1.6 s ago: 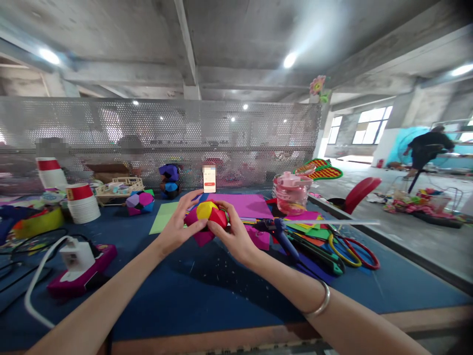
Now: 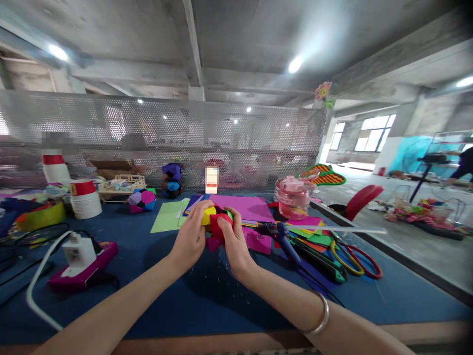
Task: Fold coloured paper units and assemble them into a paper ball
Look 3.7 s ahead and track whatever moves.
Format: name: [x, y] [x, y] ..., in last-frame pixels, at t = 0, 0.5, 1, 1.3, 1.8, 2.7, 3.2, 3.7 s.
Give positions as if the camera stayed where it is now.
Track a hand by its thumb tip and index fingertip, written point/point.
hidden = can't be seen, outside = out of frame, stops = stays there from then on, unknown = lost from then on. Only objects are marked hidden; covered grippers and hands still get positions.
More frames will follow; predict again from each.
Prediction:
left hand: [201, 226]/[215, 205] [200, 226]/[212, 206] [201, 226]/[212, 207] [202, 225]/[212, 207] [203, 228]/[216, 208] [208, 230]/[220, 211] [211, 223]/[206, 196] [210, 217]/[207, 198]
right hand: [221, 217]/[224, 209] [220, 218]/[224, 210] [219, 219]/[223, 210] [219, 220]/[223, 211] [220, 219]/[223, 211] [225, 215]/[223, 211] [231, 207]/[218, 212] [237, 201]/[217, 211]

